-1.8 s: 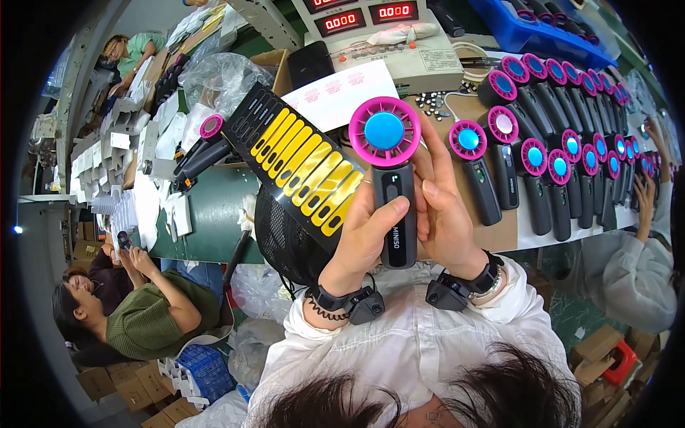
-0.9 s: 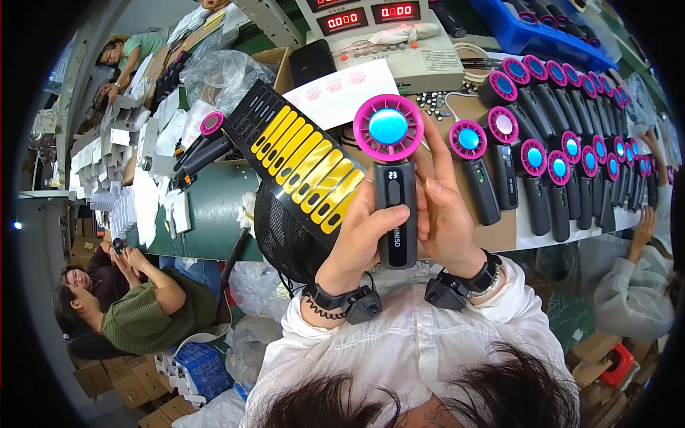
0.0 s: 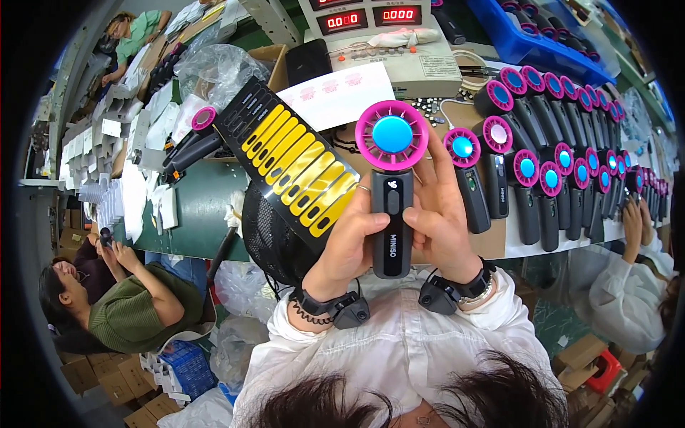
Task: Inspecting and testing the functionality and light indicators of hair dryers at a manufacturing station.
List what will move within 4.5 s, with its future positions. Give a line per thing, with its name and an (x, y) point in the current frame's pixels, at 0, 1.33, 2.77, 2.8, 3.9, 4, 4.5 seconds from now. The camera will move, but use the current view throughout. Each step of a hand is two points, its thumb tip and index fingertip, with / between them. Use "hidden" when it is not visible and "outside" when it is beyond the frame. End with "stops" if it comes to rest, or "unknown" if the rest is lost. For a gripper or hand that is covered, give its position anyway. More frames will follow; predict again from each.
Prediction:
black MINISO handheld fan with pink head and blue center: (393, 187) (400, 199) (396, 194) stops
left hand: (384, 216)/(396, 171) (390, 239)/(403, 182) (383, 238)/(399, 175) (384, 237)/(399, 175) (391, 236)/(394, 159) (393, 235)/(396, 161) (405, 216)/(399, 165)
right hand: (411, 212)/(422, 124) (402, 220)/(431, 122) (405, 209)/(427, 123) (406, 209)/(427, 123) (401, 198)/(423, 126) (400, 198)/(420, 127) (425, 195)/(416, 130)

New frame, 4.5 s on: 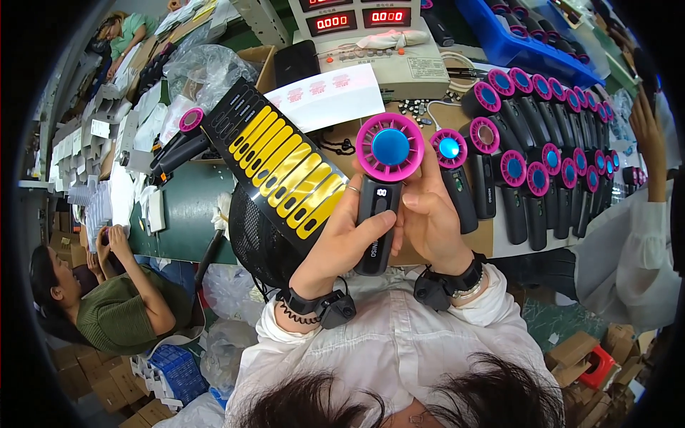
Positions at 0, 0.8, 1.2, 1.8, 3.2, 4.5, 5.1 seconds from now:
black MINISO handheld fan with pink head and blue center: (381, 194) (385, 186) (387, 186) (383, 186) (374, 177) (289, 227) (197, 251)
left hand: (394, 215)/(388, 165) (382, 201)/(396, 175) (390, 211)/(399, 175) (391, 205)/(396, 172) (338, 162)/(398, 173) (260, 221)/(311, 218) (183, 255)/(206, 238)
right hand: (415, 195)/(405, 130) (432, 195)/(419, 128) (433, 194)/(420, 129) (430, 194)/(416, 128) (458, 194)/(438, 135) (392, 204)/(371, 161) (261, 288)/(246, 263)

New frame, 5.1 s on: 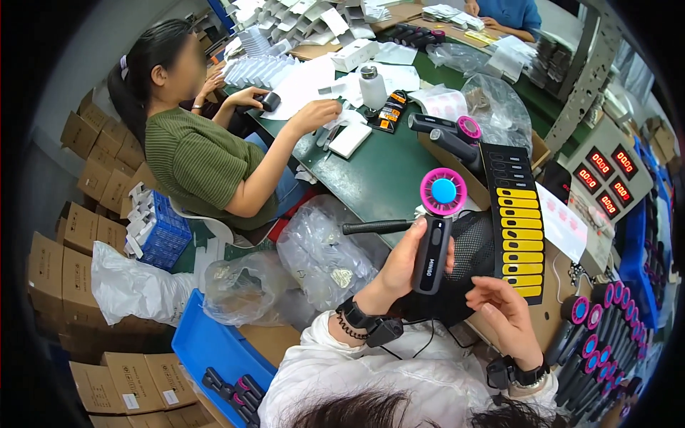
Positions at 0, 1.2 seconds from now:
left hand: (422, 220)/(452, 231) (331, 137)/(330, 137)
right hand: (482, 309)/(477, 282) (540, 360)/(548, 345)

